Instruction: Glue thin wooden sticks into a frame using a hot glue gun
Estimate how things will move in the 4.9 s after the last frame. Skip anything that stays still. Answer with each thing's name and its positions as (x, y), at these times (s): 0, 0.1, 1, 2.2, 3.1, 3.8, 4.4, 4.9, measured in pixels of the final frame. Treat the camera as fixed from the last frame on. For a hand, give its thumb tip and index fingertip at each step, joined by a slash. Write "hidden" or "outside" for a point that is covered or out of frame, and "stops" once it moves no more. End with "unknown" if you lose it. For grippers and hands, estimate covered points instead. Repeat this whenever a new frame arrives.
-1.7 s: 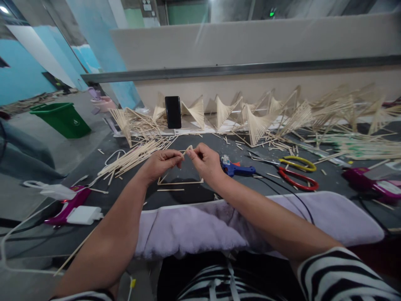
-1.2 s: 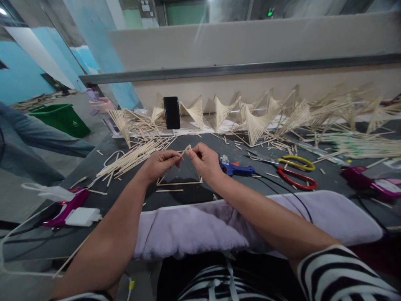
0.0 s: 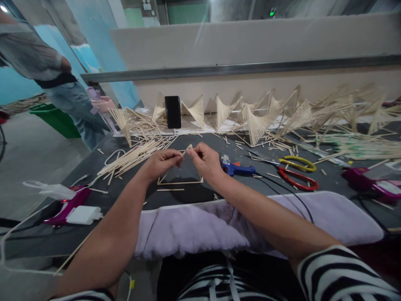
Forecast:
right hand: (189, 151)/(195, 158) (189, 151)/(195, 158) (189, 151)/(195, 158) (189, 151)/(195, 158) (189, 151)/(195, 158) (189, 151)/(194, 157) (189, 156)/(189, 154) (189, 156)/(186, 156)

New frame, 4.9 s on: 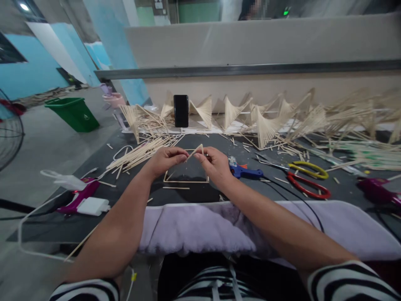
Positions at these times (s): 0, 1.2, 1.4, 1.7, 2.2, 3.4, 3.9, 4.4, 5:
blue hot glue gun: (240, 171) (240, 171) (240, 171) (240, 171) (240, 171) (240, 171) (240, 171) (236, 169) (192, 203)
left hand: (186, 158)/(188, 157) (179, 170)/(184, 170) (176, 170)/(182, 169) (173, 174)/(179, 171) (160, 178)/(166, 178) (169, 177)/(170, 178) (170, 176)/(169, 178) (168, 178)/(168, 179) (167, 180)/(168, 181)
right hand: (197, 155)/(194, 155) (195, 189)/(190, 184) (176, 180)/(177, 169) (175, 169)/(176, 170) (176, 169)/(175, 172) (175, 169)/(173, 174) (212, 185)/(200, 182) (252, 176)/(237, 162) (191, 209)/(188, 202)

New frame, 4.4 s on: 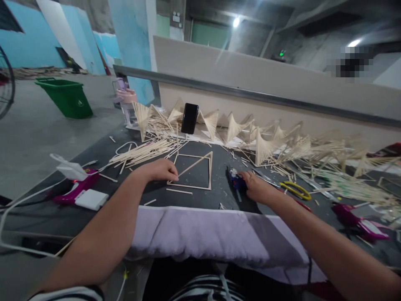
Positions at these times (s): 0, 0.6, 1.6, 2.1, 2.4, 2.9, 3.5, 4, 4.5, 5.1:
blue hot glue gun: (236, 181) (195, 207) (182, 202) (182, 201) (184, 203) (185, 203) (189, 202) (181, 200) (207, 210) (195, 193)
right hand: (252, 189)/(239, 174) (198, 213)/(194, 206) (185, 202)/(186, 201) (186, 202)/(187, 202) (186, 204)/(189, 203) (186, 204)/(188, 202) (189, 205)/(191, 202) (182, 204)/(185, 200) (206, 216)/(204, 210) (187, 198)/(187, 207)

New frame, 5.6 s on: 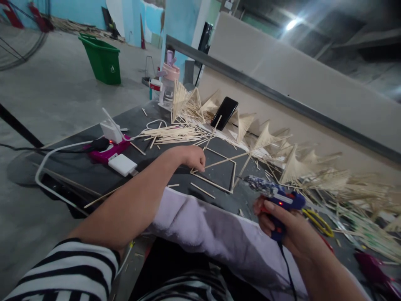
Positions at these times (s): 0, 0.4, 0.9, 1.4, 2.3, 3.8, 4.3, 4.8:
blue hot glue gun: (280, 201) (230, 191) (215, 200) (197, 192) (193, 186) (196, 191) stops
right hand: (263, 202)/(259, 207) (224, 190)/(219, 198) (212, 206)/(212, 204) (209, 194)/(205, 192) (210, 190)/(204, 188) (212, 193)/(206, 192) stops

